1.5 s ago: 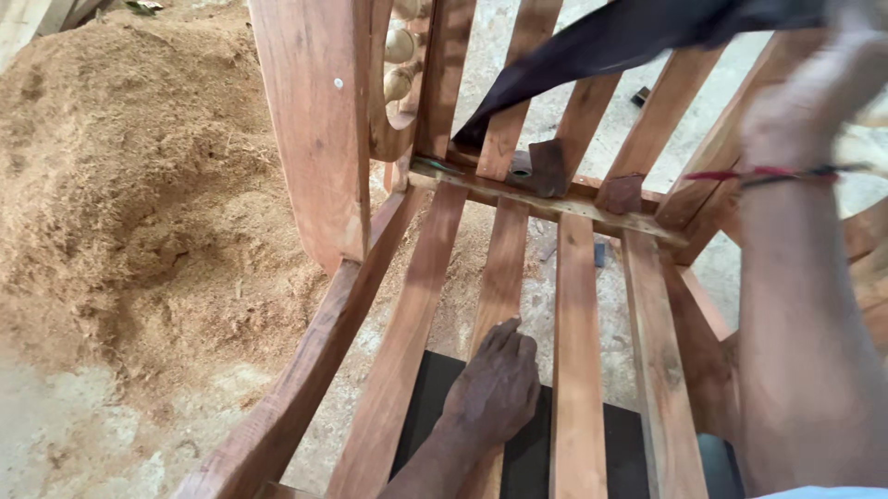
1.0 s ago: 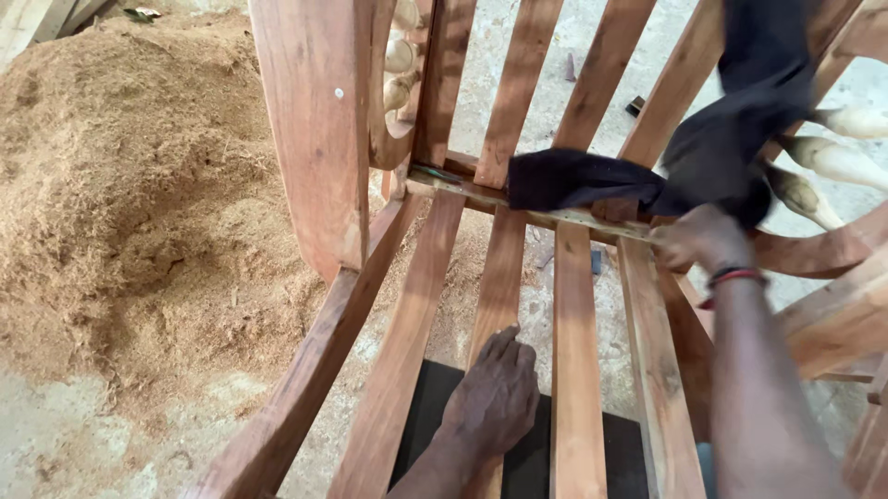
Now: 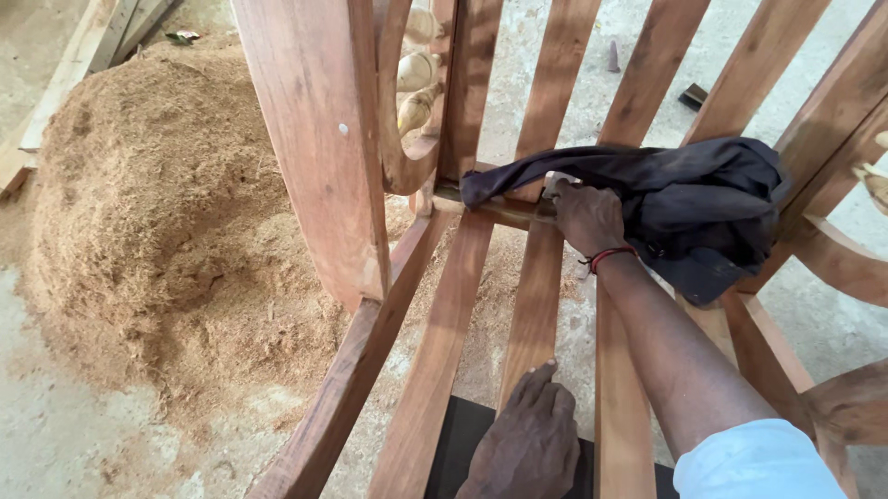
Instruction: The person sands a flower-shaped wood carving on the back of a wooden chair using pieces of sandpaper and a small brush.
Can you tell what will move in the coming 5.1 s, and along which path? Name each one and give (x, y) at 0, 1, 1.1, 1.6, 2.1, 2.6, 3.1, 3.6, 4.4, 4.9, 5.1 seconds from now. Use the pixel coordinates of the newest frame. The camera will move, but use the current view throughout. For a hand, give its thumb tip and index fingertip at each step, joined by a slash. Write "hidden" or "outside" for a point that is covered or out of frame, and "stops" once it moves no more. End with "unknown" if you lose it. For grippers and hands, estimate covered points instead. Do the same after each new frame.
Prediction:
folded reddish sandpaper piece: (561, 180) (560, 181) (562, 180) (557, 192) (578, 269) outside outside outside outside outside outside
long dark brown sandpaper piece: hidden hidden hidden hidden (601, 325) outside outside outside stops
left hand: (571, 429)/(561, 397) (574, 425)/(563, 397) (575, 425)/(565, 396) (577, 422)/(570, 397) (563, 422)/(562, 395) (541, 462)/(561, 450) outside outside outside outside outside
right hand: (554, 201)/(561, 191) (548, 214)/(540, 199) (549, 214)/(540, 202) (566, 218)/(560, 213) (622, 320)/(618, 296) outside outside outside outside outside outside

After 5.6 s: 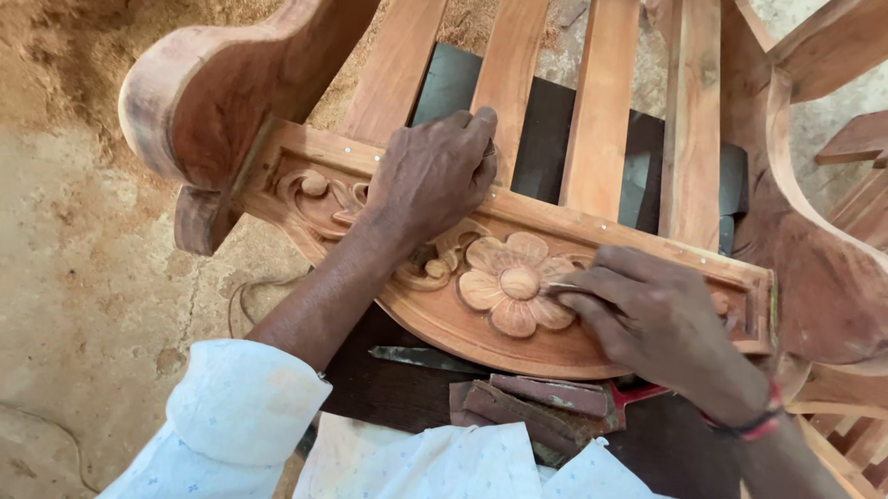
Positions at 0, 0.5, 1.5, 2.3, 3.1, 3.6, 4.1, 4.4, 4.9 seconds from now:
folded reddish sandpaper piece: (572, 290) (568, 283) (584, 281) (587, 284) (588, 284) (582, 284) (571, 271) (631, 251) (620, 260)
small folded dark sandpaper strip: hidden hidden hidden hidden hidden hidden hidden (401, 199) (387, 175)
left hand: (492, 147)/(476, 136) (493, 143)/(480, 135) (487, 142)/(474, 135) (488, 140)/(475, 132) (490, 140)/(475, 132) (496, 147)/(478, 138) (497, 154)/(492, 142) (434, 220)/(443, 182) (410, 193)/(407, 169)
right hand: (576, 300)/(572, 285) (571, 296)/(566, 278) (569, 294)/(565, 279) (574, 288)/(572, 275) (576, 290)/(574, 278) (574, 295)/(571, 279) (576, 284)/(569, 268) (617, 262)/(607, 253) (602, 267)/(594, 242)

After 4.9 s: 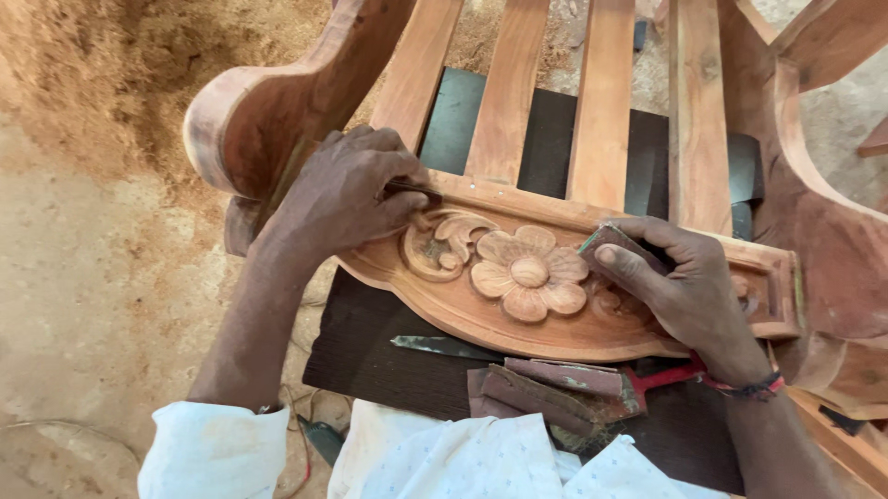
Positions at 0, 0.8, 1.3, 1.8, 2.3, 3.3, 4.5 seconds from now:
folded reddish sandpaper piece: (622, 249) (567, 255) (553, 259) (550, 261) (559, 256) (556, 261) (568, 259)
small folded dark sandpaper strip: (402, 184) (364, 176) stops
left hand: (422, 198)/(418, 177) (522, 232)/(506, 175) (523, 233)/(506, 183) stops
right hand: (604, 257)/(597, 235) (578, 266)/(567, 251) (574, 269)/(562, 253) (567, 271)/(560, 255) (556, 267)/(555, 254) (571, 267)/(565, 253) (564, 275)/(564, 259)

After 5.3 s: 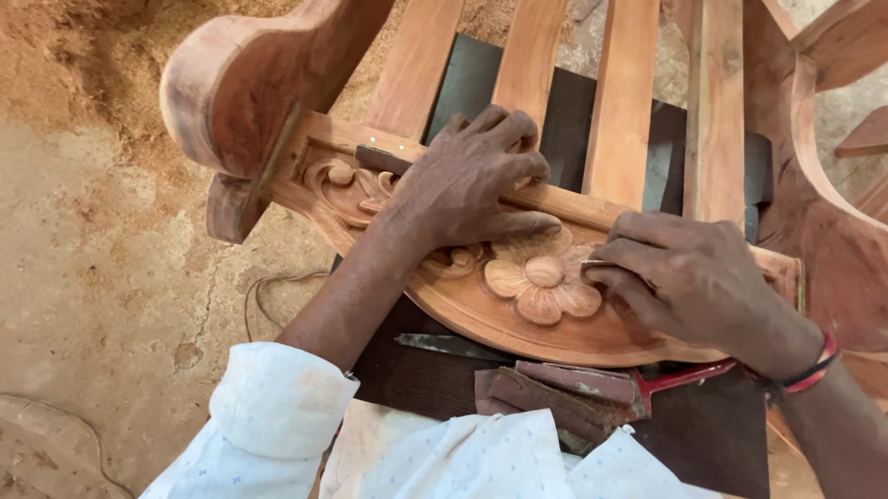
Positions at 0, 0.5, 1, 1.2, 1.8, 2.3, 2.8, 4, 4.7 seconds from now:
folded reddish sandpaper piece: (598, 265) (590, 263) (577, 263) (588, 261) (578, 263) (639, 271) (618, 285) (609, 282) (597, 282)
right hand: (596, 276)/(595, 264) (598, 276)/(598, 261) (585, 275)/(588, 258) (583, 273)/(588, 261) (586, 277)/(590, 263) (611, 275)/(612, 263) (589, 291)/(595, 276) (582, 288)/(588, 280) (583, 292)/(591, 284)

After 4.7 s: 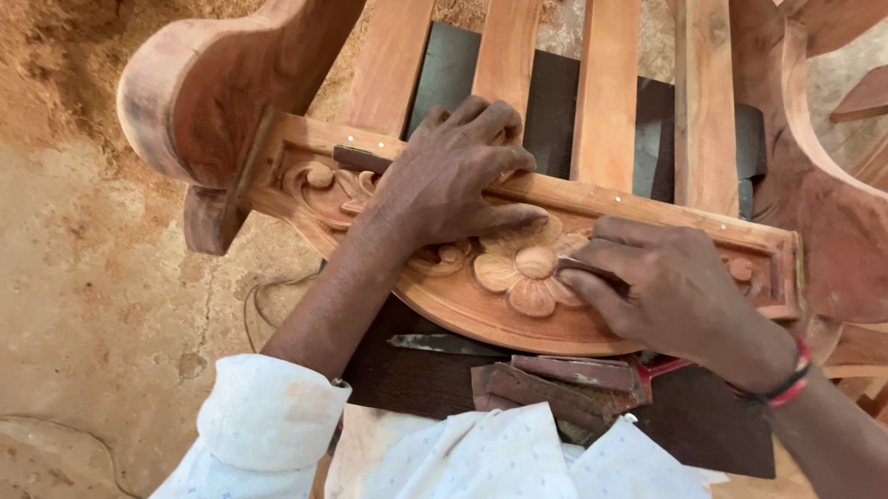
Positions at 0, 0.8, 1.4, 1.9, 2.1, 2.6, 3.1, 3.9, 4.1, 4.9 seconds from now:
folded reddish sandpaper piece: (591, 272) (601, 271) (607, 276) (611, 273) (589, 269) (610, 274) (611, 262) (613, 286) (600, 273) (621, 281)
left hand: (541, 228)/(516, 174) (538, 228)/(516, 171) (537, 226)/(513, 173) (540, 226)/(518, 170) (540, 226)/(517, 174) (541, 226)/(517, 172) (549, 226)/(525, 170) (552, 226)/(518, 179) (556, 227)/(523, 179) (564, 226)/(527, 173)
right hand: (578, 283)/(586, 274) (571, 279)/(583, 270) (577, 278)/(581, 265) (588, 282)/(590, 268) (575, 282)/(578, 266) (577, 278)/(585, 260) (587, 276)/(596, 268) (586, 290)/(621, 296) (575, 277)/(614, 288) (583, 278)/(611, 282)

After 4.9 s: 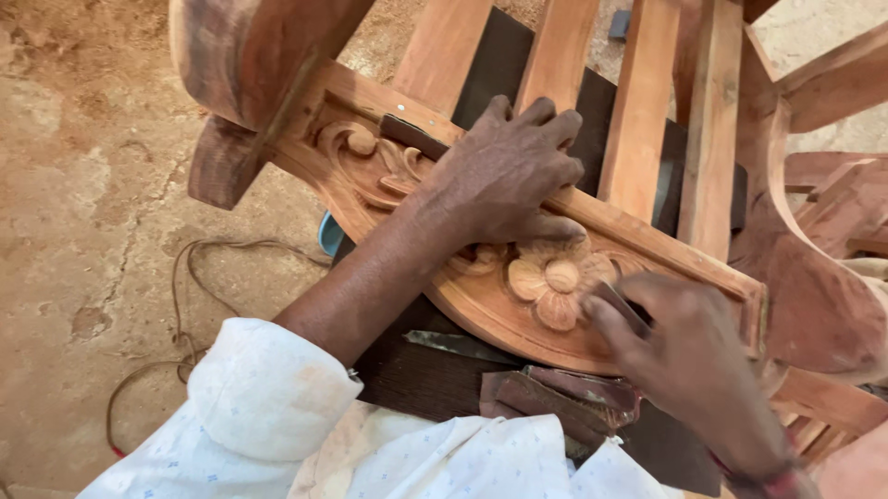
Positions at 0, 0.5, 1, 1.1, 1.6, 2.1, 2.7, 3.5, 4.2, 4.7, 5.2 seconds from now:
folded reddish sandpaper piece: (619, 306) (622, 311) (614, 296) (623, 308) (620, 299) (610, 290) (605, 286) (602, 299) (605, 313) (610, 316) (607, 304)
right hand: (587, 298)/(606, 305) (589, 303)/(601, 301) (593, 299)/(615, 307) (595, 303)/(607, 305) (593, 299)/(611, 299) (587, 293)/(607, 301) (581, 293)/(598, 295) (578, 293)/(593, 310) (571, 298)/(587, 308) (584, 305)/(592, 318) (587, 305)/(598, 314)

